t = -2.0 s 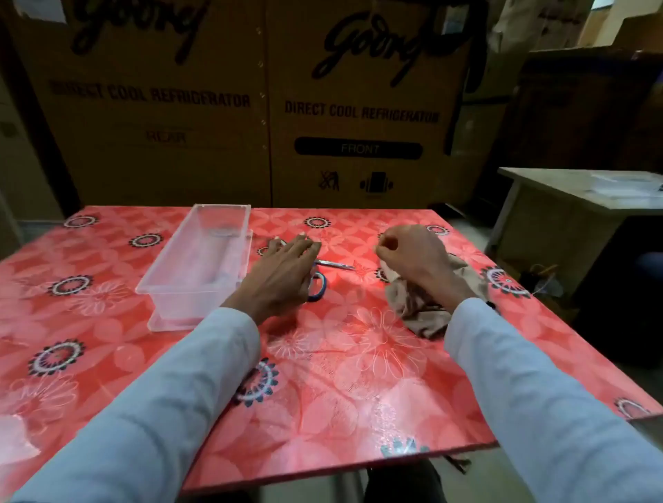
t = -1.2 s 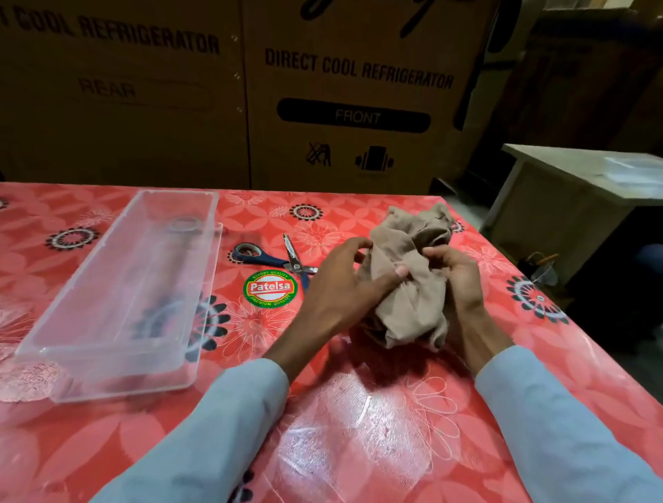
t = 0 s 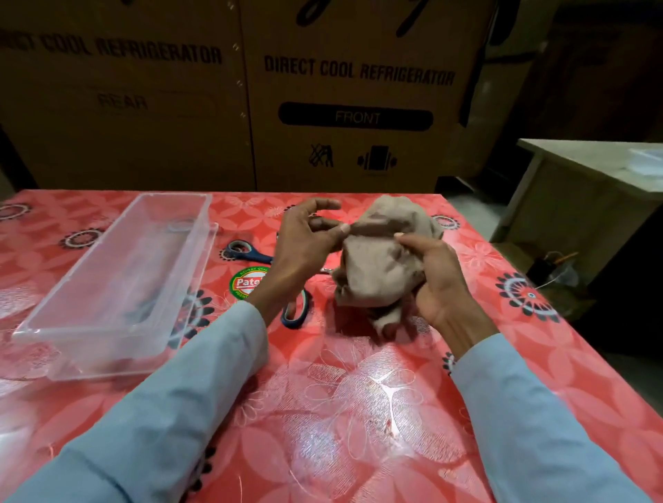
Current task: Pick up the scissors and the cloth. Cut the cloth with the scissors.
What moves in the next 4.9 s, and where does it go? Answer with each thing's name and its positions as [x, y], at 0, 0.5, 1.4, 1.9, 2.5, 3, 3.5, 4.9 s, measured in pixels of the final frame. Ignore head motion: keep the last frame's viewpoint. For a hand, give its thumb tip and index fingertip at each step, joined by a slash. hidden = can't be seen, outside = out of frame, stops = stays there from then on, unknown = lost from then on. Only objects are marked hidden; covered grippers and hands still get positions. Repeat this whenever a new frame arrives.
blue-handled scissors: [294, 270] [294, 270] [281, 252] [293, 249] [303, 267] [312, 270] stops
beige cloth: [383, 257] [432, 218] [410, 232] [396, 235] [389, 246] [387, 246] [385, 246] [375, 251]
left hand: [346, 231]/[341, 210] [283, 247]/[256, 272] [275, 273]/[275, 265] [289, 270]/[295, 253] [301, 265]/[298, 267] [308, 266]/[309, 263] [306, 270]/[308, 263] [307, 273]/[311, 257]
right hand: [390, 239]/[386, 234] [425, 216]/[443, 194] [403, 234]/[401, 228] [384, 236]/[375, 234] [335, 241]/[320, 246] [306, 264]/[314, 242] [322, 244]/[322, 241] [328, 247]/[324, 233]

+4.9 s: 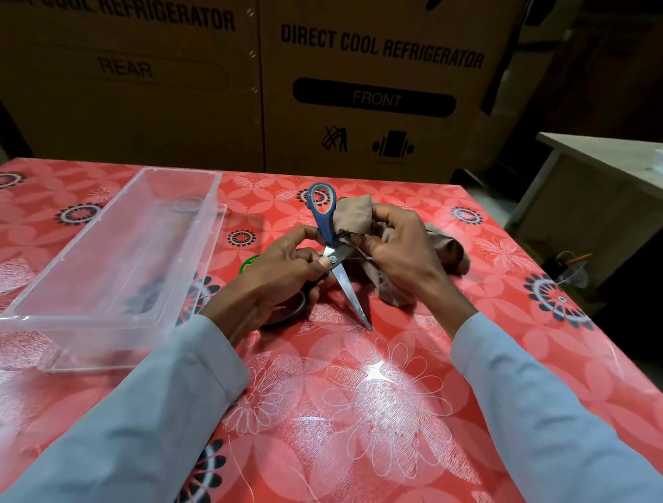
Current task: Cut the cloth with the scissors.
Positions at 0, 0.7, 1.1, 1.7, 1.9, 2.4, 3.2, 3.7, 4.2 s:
beige cloth: [404, 244] [396, 230] [408, 221] [393, 226] [393, 221] [414, 243] [448, 231] [412, 238] [439, 233]
left hand: [326, 264]/[331, 246] [328, 258]/[329, 243] [329, 258]/[330, 229] [322, 265]/[317, 215] [322, 264]/[312, 213] [321, 264]/[311, 212] [322, 262]/[313, 211] [323, 261]/[316, 207] [325, 268]/[316, 217]
right hand: [350, 236]/[345, 221] [401, 227]/[378, 212] [345, 240]/[356, 235] [360, 218]/[367, 219] [387, 203]/[392, 202] [341, 244]/[339, 241] [414, 187]/[411, 188] [343, 228]/[346, 234] [394, 202]/[391, 212]

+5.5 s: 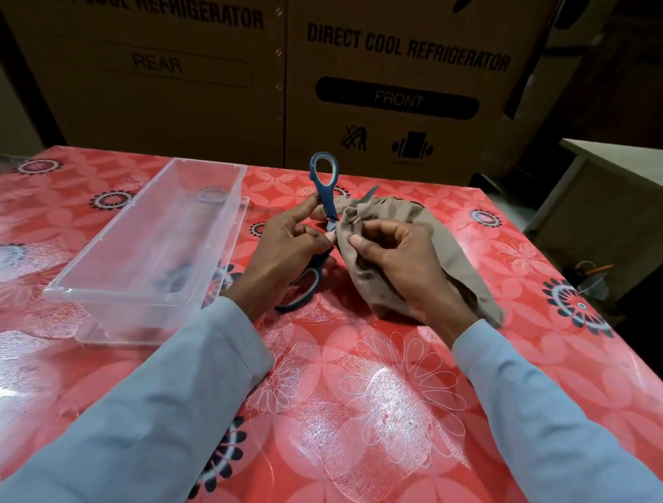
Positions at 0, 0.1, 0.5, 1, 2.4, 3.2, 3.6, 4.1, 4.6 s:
blue-handled scissors: [333, 226] [334, 227] [330, 230] [333, 232] [340, 235] stops
beige cloth: [425, 254] [424, 254] [413, 248] [415, 251] [424, 249] [430, 268] [422, 253] [426, 260] [425, 274]
left hand: [332, 240]/[337, 191] [330, 242]/[338, 190] [326, 244]/[341, 201] [326, 241]/[317, 194] [334, 244]/[331, 191] stops
right hand: [353, 240]/[346, 233] [342, 240]/[340, 241] [334, 243]/[341, 258] [367, 294]/[370, 291] [342, 258]/[347, 264] [394, 245]/[397, 237] [343, 241]/[343, 256] [351, 282]/[369, 291] [395, 237]/[389, 230]

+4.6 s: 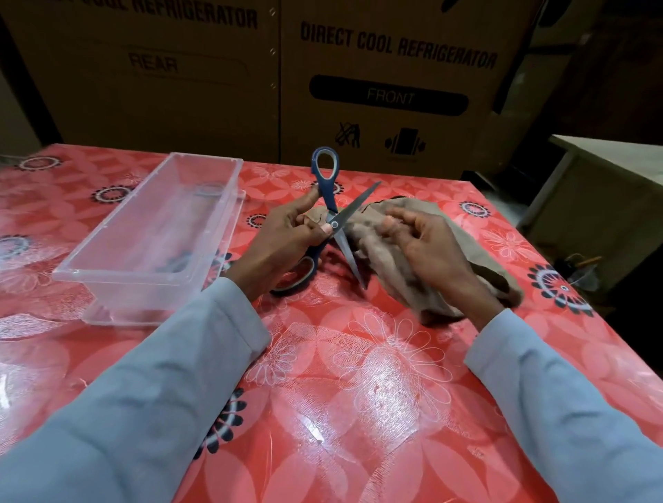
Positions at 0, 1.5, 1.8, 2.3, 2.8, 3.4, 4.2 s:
beige cloth: [414, 259] [418, 244] [412, 241] [413, 243] [415, 242] [423, 237] [425, 238]
right hand: [385, 224]/[380, 218] [340, 235]/[340, 244] [339, 246]/[336, 248] [345, 250]/[348, 259] [347, 270]/[354, 271] [349, 246]/[341, 240] [347, 244]/[337, 240]

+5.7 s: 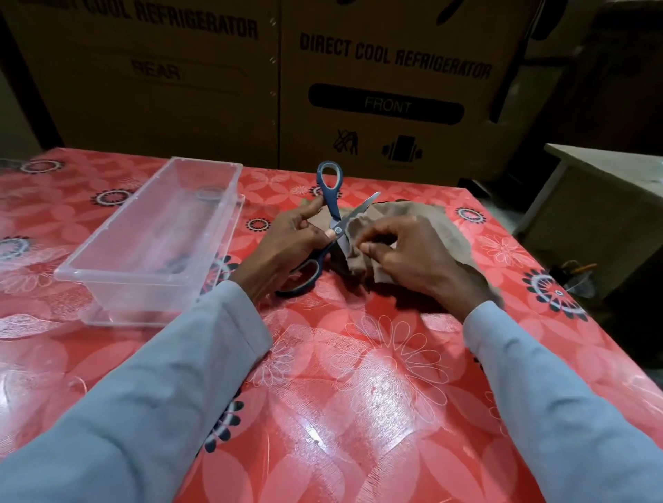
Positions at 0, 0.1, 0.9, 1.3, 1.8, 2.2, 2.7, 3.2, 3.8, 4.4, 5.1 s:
blue-handled scissors: [339, 229] [337, 229] [335, 230] [336, 228] [335, 227] [319, 216] [325, 212] [333, 215] [341, 220] [330, 215] [332, 213]
beige cloth: [409, 233] [412, 233] [416, 239] [418, 241] [405, 242] [396, 243] [382, 232] [373, 217] [365, 217] [362, 223] [356, 234]
left hand: [329, 241]/[327, 196] [327, 240]/[325, 196] [326, 239]/[323, 194] [328, 238]/[323, 193] [324, 240]/[323, 195] [315, 225]/[309, 182] [320, 220]/[308, 182] [329, 222]/[342, 209] [332, 228]/[344, 210] [323, 227]/[334, 211] [326, 223]/[329, 208]
right hand: [366, 247]/[354, 247] [358, 248]/[345, 244] [345, 235]/[342, 236] [358, 281]/[365, 279] [368, 218]/[367, 227] [427, 284]/[423, 278] [409, 228]/[399, 212] [339, 232]/[343, 220] [348, 219]/[348, 241] [357, 223]/[348, 235] [370, 216]/[369, 250]

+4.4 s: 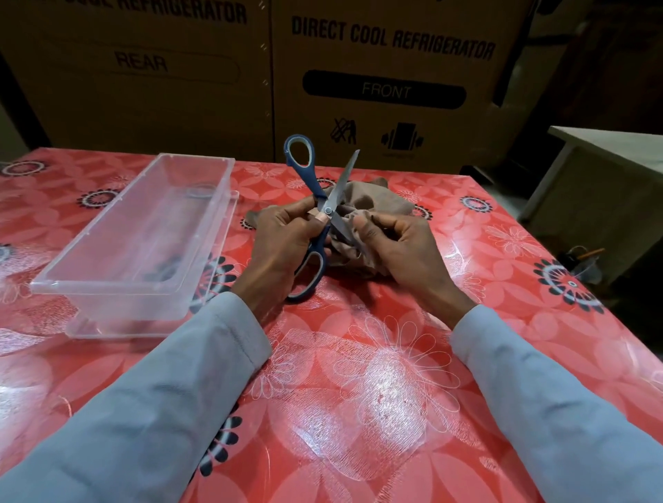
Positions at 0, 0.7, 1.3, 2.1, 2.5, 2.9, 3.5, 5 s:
blue-handled scissors: [328, 209] [331, 208] [324, 206] [327, 209] [336, 215] [331, 213] [319, 210] [342, 216]
beige cloth: [363, 218] [357, 229] [351, 234] [342, 221] [338, 216] [356, 228] [342, 229] [391, 216]
left hand: [321, 223]/[332, 205] [324, 219]/[327, 202] [317, 216]/[321, 198] [322, 216]/[336, 192] [329, 221]/[348, 199] [321, 223]/[333, 202] [314, 224]/[325, 206] [337, 223]/[348, 205]
right hand: [358, 218]/[348, 231] [371, 210]/[371, 246] [362, 218]/[373, 248] [346, 206]/[342, 226] [343, 232]/[341, 236] [387, 216]/[373, 237] [350, 236]/[360, 255] [433, 197]/[425, 207]

